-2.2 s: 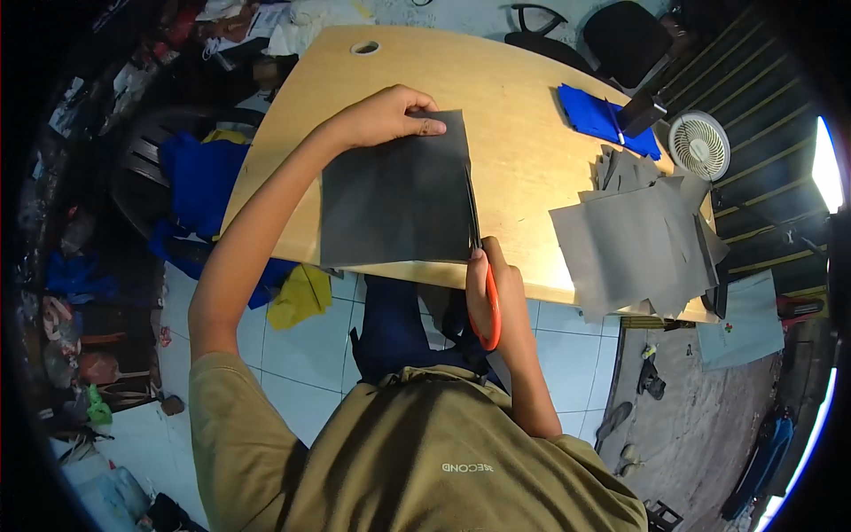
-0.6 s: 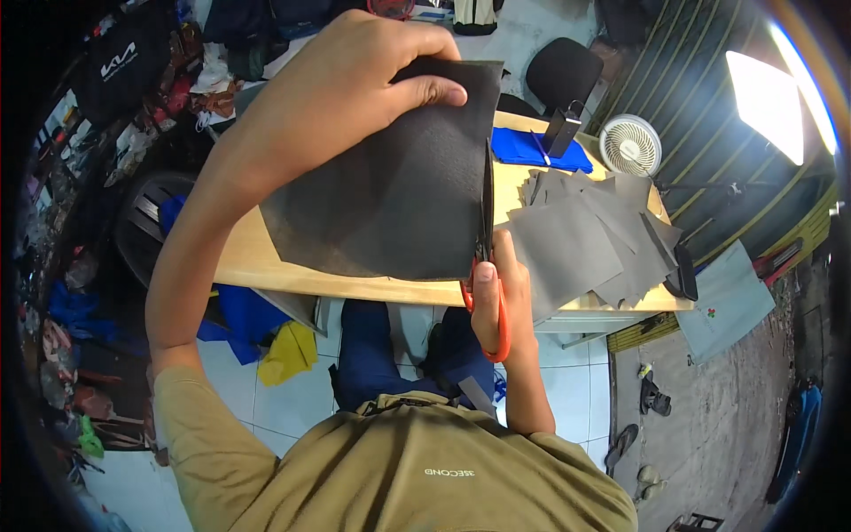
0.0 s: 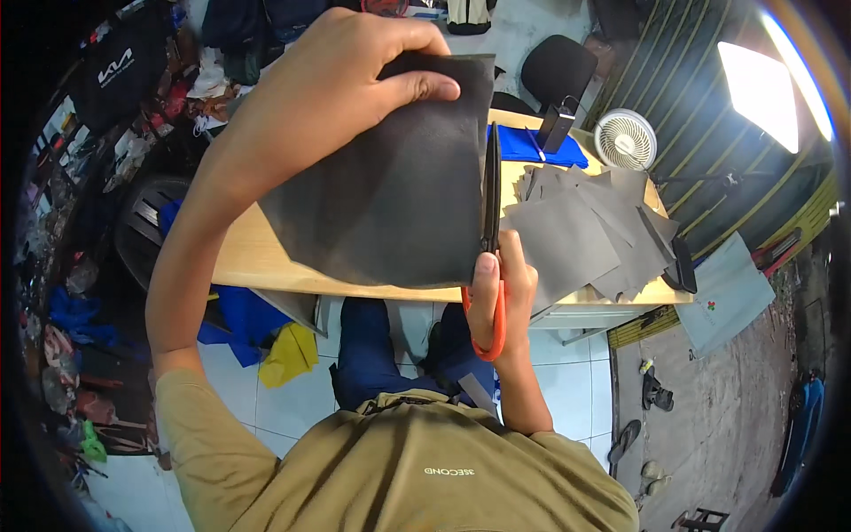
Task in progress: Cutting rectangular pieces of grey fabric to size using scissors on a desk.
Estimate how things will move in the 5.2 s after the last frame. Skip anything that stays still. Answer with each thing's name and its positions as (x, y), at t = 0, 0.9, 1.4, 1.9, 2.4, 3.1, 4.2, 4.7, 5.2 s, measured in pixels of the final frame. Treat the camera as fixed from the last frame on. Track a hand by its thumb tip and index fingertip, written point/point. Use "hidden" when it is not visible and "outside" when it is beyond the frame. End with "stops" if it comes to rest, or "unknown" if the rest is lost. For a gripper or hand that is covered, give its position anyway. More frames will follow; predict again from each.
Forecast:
orange-handled scissors: (489, 250) (498, 281) (502, 262) (509, 245) (519, 239) (522, 246) (521, 254) (476, 301) (414, 293)
creased dark grey fabric rectangle: (388, 184) (392, 191) (404, 208) (406, 230) (409, 249) (406, 268) (373, 212) (358, 192) (367, 187)
left hand: (449, 93)/(436, 64) (445, 107)/(431, 83) (459, 127)/(436, 110) (481, 148)/(461, 124) (497, 151)/(470, 130) (495, 171)/(475, 145) (424, 114)/(406, 108) (396, 154)/(390, 153) (392, 205)/(390, 177)
right hand: (471, 253)/(479, 232) (502, 325)/(485, 272) (471, 266)/(487, 244) (473, 257)/(495, 232) (479, 258)/(503, 227) (484, 256)/(505, 224) (505, 262)/(504, 243) (459, 306)/(472, 299) (413, 308)/(418, 281)

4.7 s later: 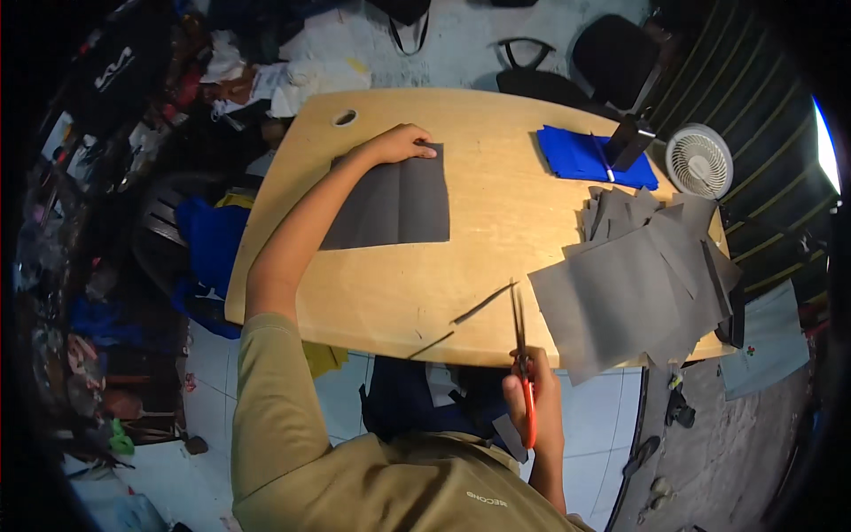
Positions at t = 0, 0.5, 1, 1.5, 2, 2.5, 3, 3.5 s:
orange-handled scissors: (523, 366) (454, 346) (473, 362) (507, 491) (463, 490) (441, 496) (439, 494) (446, 485)
grey fabric sheet: (605, 303) (605, 303) (605, 303) (605, 303) (605, 303) (605, 303) (615, 321) (575, 301)
left hand: (437, 154)/(430, 150) (432, 222)/(429, 185) (403, 212)/(399, 177) (480, 375)/(504, 339) (513, 373)/(537, 328) (498, 409)/(530, 394) (537, 308)/(521, 304) (490, 247)/(482, 253)
right hand: (503, 375)/(518, 358) (451, 364)/(458, 333) (474, 383)/(478, 357) (498, 497)/(508, 484) (442, 500)/(451, 497) (422, 489)/(431, 490) (431, 484)/(445, 490) (439, 479)/(452, 485)

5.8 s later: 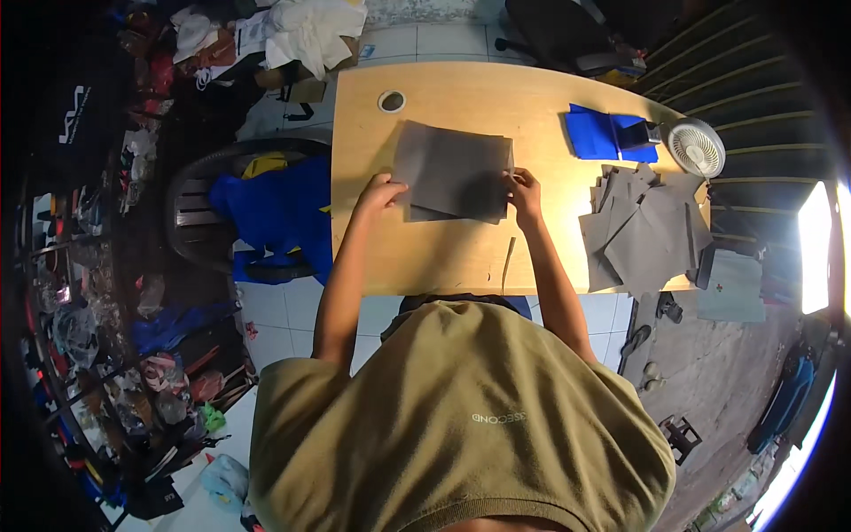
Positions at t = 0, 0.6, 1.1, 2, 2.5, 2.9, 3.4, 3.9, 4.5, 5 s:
grey fabric sheet: (452, 170) (452, 181) (453, 178) (463, 176) (463, 178) (462, 177) (463, 177) (466, 177) stops
left hand: (406, 183)/(403, 185) (409, 198)/(398, 208) (412, 195)/(393, 209) (420, 193)/(399, 208) (418, 197)/(402, 208) (419, 195)/(400, 209) (420, 194)/(400, 207) (423, 193)/(404, 206) (421, 202)/(405, 210) (398, 192)/(395, 177)
right hand: (501, 172)/(503, 173) (509, 173)/(512, 172) (511, 168)/(514, 167) (520, 165)/(522, 164) (522, 171)/(522, 168) (519, 169)/(521, 168) (518, 167)/(522, 169) (521, 167)/(529, 163) (420, 182)/(416, 157) (418, 182)/(415, 156)

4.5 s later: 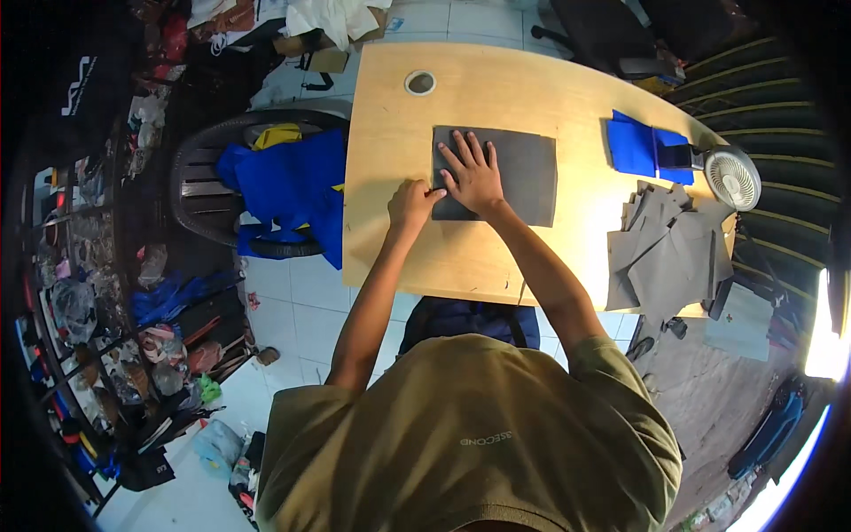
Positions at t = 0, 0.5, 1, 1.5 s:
left hand: (444, 192)/(426, 198) (421, 179)/(419, 163) (470, 132)/(471, 114) (457, 188)/(458, 172)

